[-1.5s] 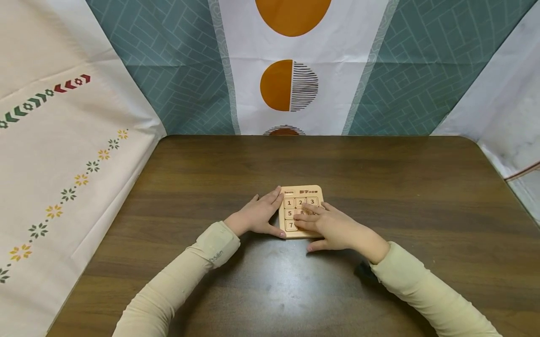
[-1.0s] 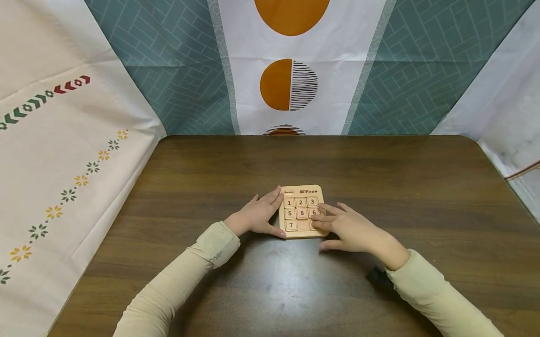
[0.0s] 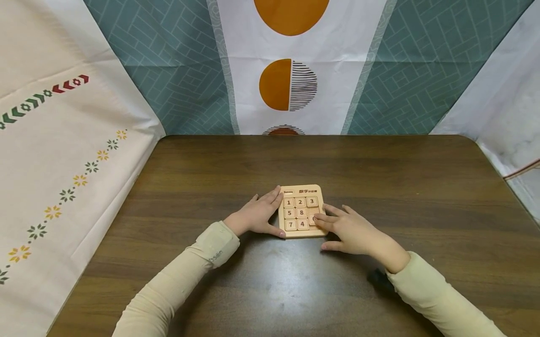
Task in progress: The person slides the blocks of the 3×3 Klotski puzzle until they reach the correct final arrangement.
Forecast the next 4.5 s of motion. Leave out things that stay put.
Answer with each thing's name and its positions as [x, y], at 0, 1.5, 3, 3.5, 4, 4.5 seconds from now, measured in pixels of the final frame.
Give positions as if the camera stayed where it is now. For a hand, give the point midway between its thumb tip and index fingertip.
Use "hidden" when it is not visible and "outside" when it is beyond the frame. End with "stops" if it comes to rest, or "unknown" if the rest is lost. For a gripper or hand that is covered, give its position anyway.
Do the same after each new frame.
wooden number 4 tile: [302, 224] [302, 224] [302, 225] [290, 225] stops
wooden number 5 tile: [289, 213] [294, 213] [301, 214] [301, 214] [301, 219] [302, 225]
right hand: [315, 234] [293, 228] [303, 234] [296, 242] [303, 232] [301, 231]

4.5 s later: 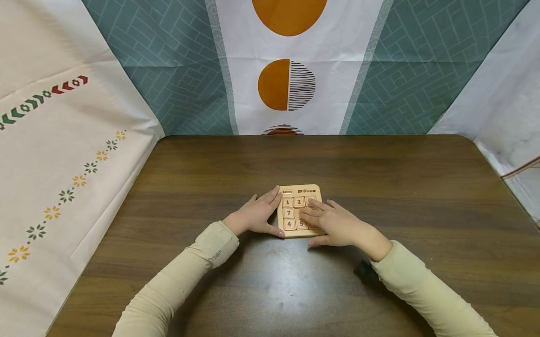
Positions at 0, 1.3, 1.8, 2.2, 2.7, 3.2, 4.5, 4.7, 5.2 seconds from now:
wooden number 4 tile: [289, 225] [289, 220] [289, 212] stops
wooden number 7 tile: [289, 213] [289, 213] [289, 213] [289, 213] [289, 213] [289, 213] [300, 212] [300, 215] [302, 224]
right hand: [300, 230] [291, 236] [289, 225] [304, 229] [316, 236] [316, 237] [295, 233] [299, 230] [308, 228]

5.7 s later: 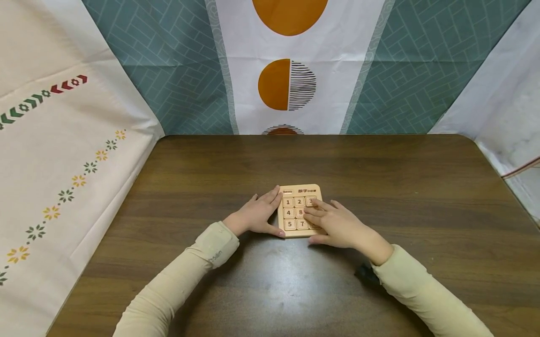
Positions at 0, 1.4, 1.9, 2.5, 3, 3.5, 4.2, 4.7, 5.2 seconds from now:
wooden number 4 tile: [289, 213] [289, 213] [289, 213] [289, 213] [301, 212] stops
wooden number 5 tile: [289, 225] [289, 225] [289, 225] [289, 225] [289, 225] [285, 221] [293, 213] stops
wooden number 7 tile: [302, 224] [314, 223] hidden hidden hidden hidden [314, 224] stops
wooden number 8 tile: [300, 213] [301, 213] [302, 216] [302, 223] [302, 223] [302, 223] [302, 223] [301, 226] [291, 224]
right hand: [304, 229] [315, 236] [304, 235] [295, 228] [303, 229] [292, 235] [313, 232] [307, 244] [293, 242]

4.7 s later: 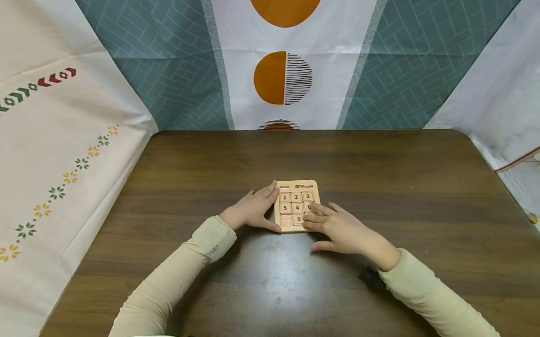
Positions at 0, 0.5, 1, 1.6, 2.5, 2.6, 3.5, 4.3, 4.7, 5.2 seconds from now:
wooden number 4 tile: [297, 208] [297, 208] [298, 207] [299, 218] hidden hidden [293, 218] [288, 218] stops
wooden number 7 tile: [311, 217] [311, 217] [311, 217] [311, 217] hidden hidden hidden [300, 217] stops
wooden number 8 tile: [299, 219] [288, 218] [288, 218] [288, 218] [288, 218] [288, 218] [287, 206] stops
right hand: [305, 237] [291, 236] [298, 223] [307, 225] [295, 229] [293, 231] [298, 234] [306, 233] [312, 221] [312, 225]

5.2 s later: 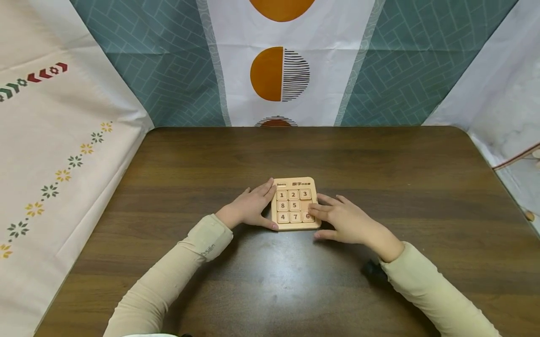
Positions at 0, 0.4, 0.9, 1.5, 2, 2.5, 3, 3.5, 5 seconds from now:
wooden number 5 tile: [294, 205] [296, 206] [308, 204] stops
wooden number 7 tile: [295, 217] [295, 217] [295, 217] [296, 214] [296, 212] [296, 216] [296, 216] [296, 216] [284, 218]
wooden number 8 tile: [283, 206] [283, 206] [283, 206] [283, 206] [283, 206] [283, 206] [293, 205] stops
right hand: [307, 224] [297, 221] [307, 220] unknown

